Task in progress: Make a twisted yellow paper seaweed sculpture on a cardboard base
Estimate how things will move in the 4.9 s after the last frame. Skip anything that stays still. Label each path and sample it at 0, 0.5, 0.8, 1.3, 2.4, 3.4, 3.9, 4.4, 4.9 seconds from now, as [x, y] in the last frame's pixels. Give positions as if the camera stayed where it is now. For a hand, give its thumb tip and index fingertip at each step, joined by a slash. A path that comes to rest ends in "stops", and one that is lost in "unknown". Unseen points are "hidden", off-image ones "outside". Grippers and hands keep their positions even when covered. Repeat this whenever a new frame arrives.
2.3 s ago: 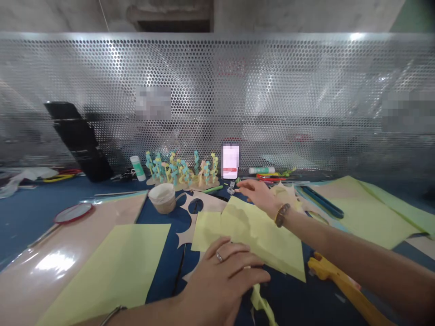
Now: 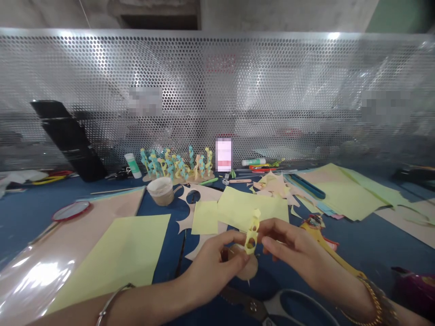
left hand: [249, 253]/[253, 247] [249, 248]/[254, 238] [250, 247]/[248, 236] [245, 240]/[244, 233] [247, 244]/[249, 234] [248, 241]/[244, 239] [249, 242]/[246, 238] [249, 245]/[249, 241] [250, 248]/[247, 241]
right hand: [262, 238]/[256, 238] [260, 235]/[254, 231] [256, 242]/[252, 235] [256, 243]/[252, 239] [254, 253]/[258, 250] [254, 257]/[251, 250] [245, 257]/[246, 257] [244, 261]/[245, 259] [248, 257]/[250, 265]

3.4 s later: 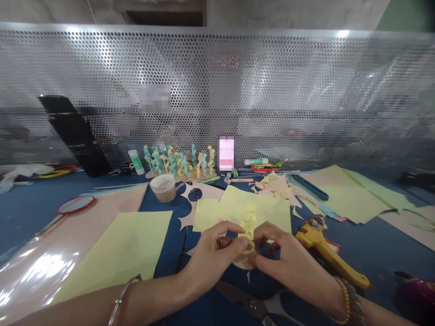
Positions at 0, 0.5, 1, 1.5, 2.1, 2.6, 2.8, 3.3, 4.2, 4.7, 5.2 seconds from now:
twisted yellow paper seaweed on a round cardboard base: [248, 236] [250, 238] [252, 238] [250, 238] [249, 236] [246, 236] [248, 237] [245, 241] [250, 237] [248, 239] [255, 230]
left hand: [250, 239]/[245, 238] [250, 240]/[248, 237] [250, 243]/[251, 240] [251, 246]/[248, 240] [250, 244]/[247, 241] [249, 241]/[246, 242] [248, 239]/[244, 232] [242, 229]/[241, 231] [249, 239]/[247, 229] [253, 245]/[249, 247] [249, 247]/[249, 229]
right hand: [255, 255]/[252, 248] [246, 255]/[247, 255] [245, 259]/[246, 257] [249, 255]/[251, 263] [248, 255]/[249, 262] [248, 257]/[247, 261] [248, 256]/[248, 261] [249, 261]/[253, 265] [248, 255]/[252, 261] [247, 258]/[247, 263] [252, 245]/[263, 256]

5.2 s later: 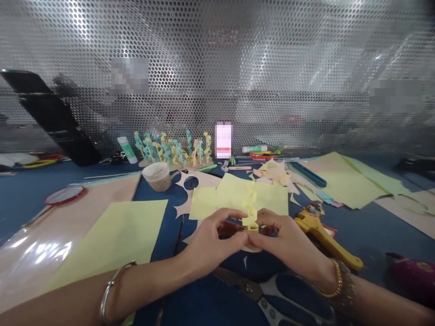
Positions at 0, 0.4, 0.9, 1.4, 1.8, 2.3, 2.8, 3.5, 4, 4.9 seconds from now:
twisted yellow paper seaweed on a round cardboard base: [251, 217] [252, 217] [251, 212] [250, 220] [244, 224] [241, 229] [243, 229] [244, 231] [243, 232] [246, 247]
left hand: [245, 234]/[246, 217] [251, 239]/[248, 214] [249, 235]/[246, 213] [246, 237]/[249, 216] [215, 205]/[223, 190] [210, 241]/[226, 232] [209, 240]/[225, 230] [219, 255]/[240, 255] [216, 262]/[240, 263] [216, 262]/[241, 265]
right hand: [249, 233]/[260, 243] [247, 231]/[256, 240] [250, 223]/[253, 227] [254, 224]/[252, 230] [248, 228]/[243, 230] [246, 233]/[239, 231] [248, 230]/[242, 223] [250, 234]/[247, 233] [250, 236]/[245, 237] [247, 242]/[239, 236]

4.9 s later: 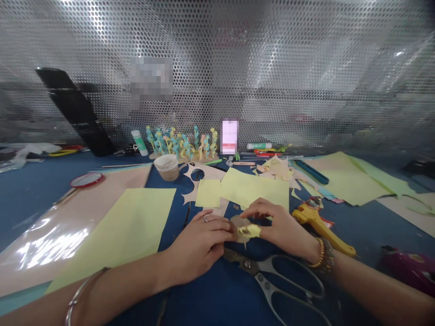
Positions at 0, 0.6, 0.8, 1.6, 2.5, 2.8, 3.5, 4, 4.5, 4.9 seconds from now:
twisted yellow paper seaweed on a round cardboard base: [246, 230] [234, 229] [242, 236] [241, 240] [245, 221] stops
left hand: [219, 241]/[241, 245] [217, 242]/[243, 243] [219, 242]/[240, 245] [219, 243]/[240, 246] [219, 238]/[240, 241] [218, 233]/[236, 234] [209, 225]/[224, 215] [208, 226]/[224, 218] stops
right hand: [247, 226]/[241, 221] [245, 229]/[239, 226] [249, 230]/[238, 227] [246, 236]/[239, 235] [249, 224]/[251, 225] [248, 222]/[252, 224] [250, 224]/[247, 223] [250, 227]/[246, 225] stops

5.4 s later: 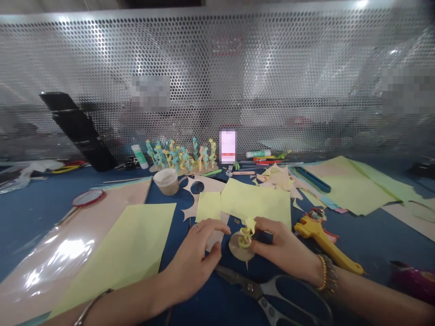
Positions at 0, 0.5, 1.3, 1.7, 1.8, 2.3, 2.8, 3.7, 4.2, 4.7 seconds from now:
twisted yellow paper seaweed on a round cardboard base: [245, 236] [243, 226] [245, 230] [250, 221] [248, 224] [242, 234] [240, 233] [242, 229] [239, 229] [238, 230]
left hand: [216, 244]/[230, 234] [231, 233]/[238, 210] [242, 230]/[247, 225] [235, 223]/[238, 214] [235, 223]/[236, 212] [235, 238]/[243, 223] [240, 236]/[242, 228] [240, 229]/[239, 217] [241, 230]/[239, 221] [240, 226]/[236, 218]
right hand: [251, 241]/[249, 241] [248, 232]/[246, 233] [248, 230]/[247, 231] [253, 224]/[252, 227] [252, 227]/[249, 230] [247, 240]/[243, 238] [243, 242]/[244, 244] [246, 241]/[245, 243] [241, 242]/[240, 247] [239, 243]/[239, 242]

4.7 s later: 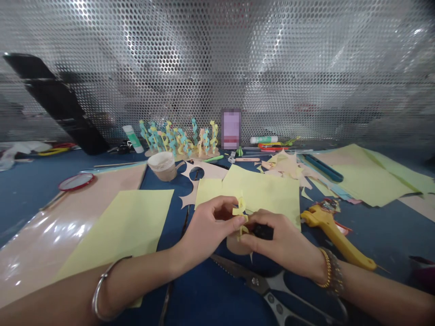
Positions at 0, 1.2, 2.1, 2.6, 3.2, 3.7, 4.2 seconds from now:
twisted yellow paper seaweed on a round cardboard base: [241, 220] [237, 220] [100, 129] [121, 145] [125, 143] stops
left hand: [245, 217]/[240, 208] [243, 210]/[239, 204] [129, 130]/[125, 126] [142, 144]/[139, 140] stops
right hand: [243, 235]/[242, 233] [265, 194]/[255, 189] [251, 224]/[243, 220] stops

